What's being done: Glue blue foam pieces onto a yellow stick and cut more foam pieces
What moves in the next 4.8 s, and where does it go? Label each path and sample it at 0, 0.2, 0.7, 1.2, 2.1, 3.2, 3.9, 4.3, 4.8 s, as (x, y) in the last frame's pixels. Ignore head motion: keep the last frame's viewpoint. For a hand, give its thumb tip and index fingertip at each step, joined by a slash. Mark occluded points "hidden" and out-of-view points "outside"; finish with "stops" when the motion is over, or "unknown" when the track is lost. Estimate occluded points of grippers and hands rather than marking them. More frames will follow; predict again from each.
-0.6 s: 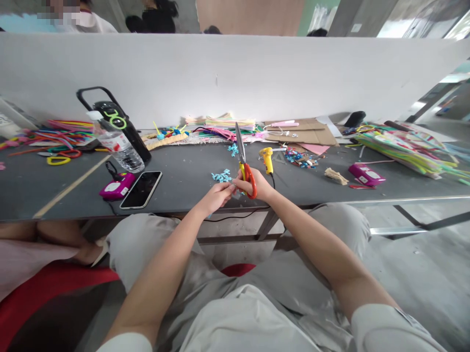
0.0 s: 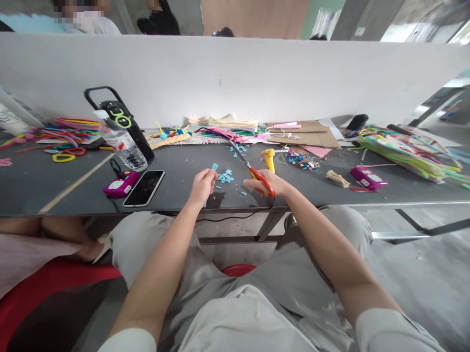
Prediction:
red and yellow scissors: (252, 171) (248, 182) (243, 187) (242, 187) (242, 185) (246, 175) (248, 169) (246, 170) (244, 172)
blue foam strip: (213, 171) (205, 168) (213, 169) (216, 170) (218, 174) (211, 200) (232, 186) (234, 188) (223, 206)
left hand: (217, 169)/(216, 179) (210, 165)/(208, 175) (217, 168)/(215, 177) (219, 170)/(218, 179) (221, 176)/(219, 180) (224, 180)/(229, 179) (238, 194)/(238, 177) unknown
right hand: (243, 184)/(257, 187) (242, 191)/(256, 196) (238, 197)/(251, 200) (237, 197)/(251, 200) (235, 193)/(254, 195) (238, 183)/(252, 191) (235, 185)/(245, 185) (234, 186)/(244, 186) (235, 190)/(242, 186)

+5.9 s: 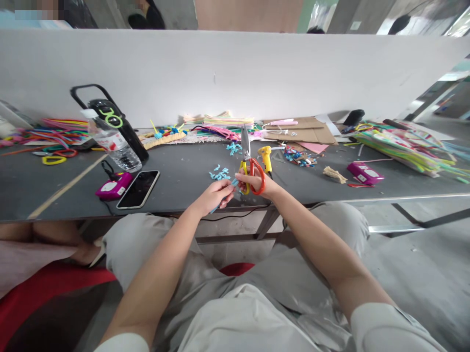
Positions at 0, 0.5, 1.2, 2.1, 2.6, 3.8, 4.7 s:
red and yellow scissors: (248, 165) (247, 166) (248, 166) (245, 165) (244, 185) (237, 183) (235, 183)
blue foam strip: (229, 188) (229, 186) (230, 184) (227, 181) (207, 169) (213, 180) (205, 192)
left hand: (236, 186)/(232, 192) (236, 186)/(233, 191) (236, 184)/(233, 191) (231, 183)/(229, 189) (210, 171)/(211, 176) (218, 178)/(216, 182) (216, 181)/(214, 183)
right hand: (236, 177)/(243, 179) (235, 178)/(241, 180) (236, 180)/(242, 181) (235, 177)/(244, 183) (239, 196)/(249, 196) (232, 193)/(249, 195) (229, 193)/(247, 193)

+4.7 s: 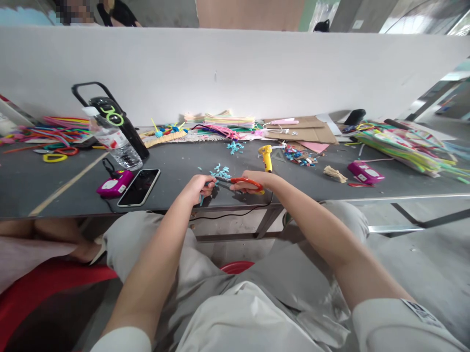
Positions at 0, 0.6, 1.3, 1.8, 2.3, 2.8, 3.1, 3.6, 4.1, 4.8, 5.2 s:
red and yellow scissors: (235, 181) (243, 166) (242, 166) (246, 168) (246, 184) (240, 185) (239, 186) (237, 181) (236, 180) (236, 182) (244, 172)
blue foam strip: (206, 190) (226, 178) (226, 185) (214, 173) (206, 165) (213, 168) (215, 169) (213, 179) (213, 183) (215, 180) (217, 181)
left hand: (217, 180)/(215, 181) (230, 178)/(232, 177) (235, 185)/(235, 182) (219, 173)/(218, 179) (209, 166)/(210, 173) (213, 171)/(215, 177) (214, 173)/(215, 179) (218, 176)/(215, 180) (217, 179)/(216, 181) (216, 178)/(216, 181) (223, 178)/(226, 183)
right hand: (230, 191)/(247, 192) (231, 181)/(243, 183) (230, 182)/(238, 179) (238, 186)/(247, 181) (239, 194)/(255, 194) (232, 194)/(248, 197) (231, 194)/(250, 197) (230, 190)/(251, 192) (231, 189)/(250, 190) (232, 189)/(246, 191) (236, 179)/(252, 190)

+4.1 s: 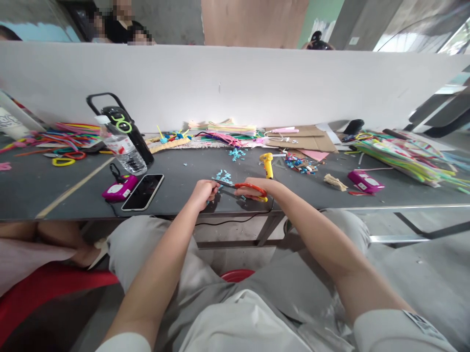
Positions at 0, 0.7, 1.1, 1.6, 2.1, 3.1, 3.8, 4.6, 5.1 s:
red and yellow scissors: (239, 187) (238, 189) (247, 179) (242, 178) (243, 176) (244, 189) (242, 190) stops
blue foam strip: (216, 189) (218, 186) (220, 187) (228, 191) (228, 191) (210, 171) (213, 172) (216, 185) (217, 189)
left hand: (220, 185)/(219, 187) (219, 184)/(219, 187) (226, 184)/(229, 189) (238, 191)/(231, 177) (238, 191)/(238, 187) (211, 173)/(212, 179) (215, 174)/(214, 181) (219, 186)/(218, 188) (219, 190)/(219, 188)
right hand: (233, 195)/(252, 197) (235, 195)/(248, 198) (238, 185)/(254, 196) (232, 188)/(240, 192) (234, 190)/(240, 188) (238, 198)/(252, 199) (236, 198)/(254, 199) stops

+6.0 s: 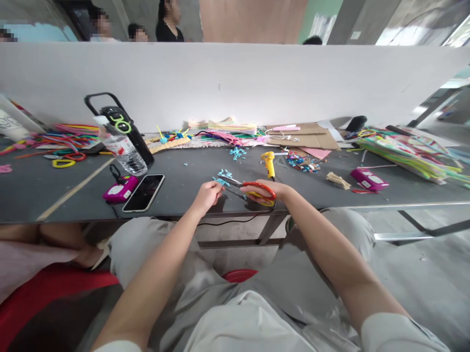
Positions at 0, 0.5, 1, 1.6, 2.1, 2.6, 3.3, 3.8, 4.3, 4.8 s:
red and yellow scissors: (245, 186) (247, 172) (245, 174) (249, 177) (244, 190) (241, 191) (241, 190) (242, 190) (238, 189) (238, 188)
blue foam strip: (220, 183) (227, 187) (228, 189) (212, 172) (213, 171) (218, 174) (218, 174) (217, 182) (216, 188) (216, 188)
left hand: (224, 184)/(223, 191) (235, 189)/(228, 174) (237, 190)/(236, 186) (215, 174)/(214, 181) (214, 174)/(213, 181) (218, 177)/(217, 184) (219, 177)/(217, 184) (221, 183)/(218, 188) (219, 187)/(218, 189) (218, 188)/(217, 188)
right hand: (240, 191)/(255, 200) (232, 187)/(242, 187) (233, 188)/(241, 185) (241, 189)/(253, 189) (238, 199)/(253, 200) (234, 199)/(252, 200) (234, 199)/(252, 202) (236, 199)/(253, 202) (237, 197)/(253, 201) (235, 197)/(248, 200)

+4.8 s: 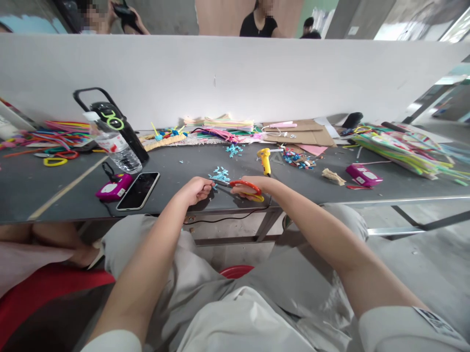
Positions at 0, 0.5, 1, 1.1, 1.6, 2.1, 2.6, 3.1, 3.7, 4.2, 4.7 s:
red and yellow scissors: (234, 185) (236, 185) (241, 168) (240, 170) (238, 172) (240, 171) (243, 168) (243, 184) (236, 187) (236, 190) (236, 191)
blue foam strip: (212, 185) (214, 181) (226, 185) (227, 187) (231, 193) (231, 191) (231, 187) (203, 167) (210, 171) stops
left hand: (215, 184)/(213, 185) (217, 181)/(215, 188) (231, 183)/(228, 192) (232, 184)/(229, 193) (235, 191)/(230, 201) (233, 190)/(230, 199) (232, 188)/(227, 196) (206, 168)/(205, 178) (212, 171)/(211, 179) stops
right hand: (232, 193)/(244, 197) (232, 190)/(247, 197) (227, 182)/(237, 184) (228, 184)/(237, 183) (232, 192)/(237, 189) (233, 189)/(238, 184) (233, 185)/(239, 182) (237, 196)/(251, 197) (232, 197)/(247, 200) stops

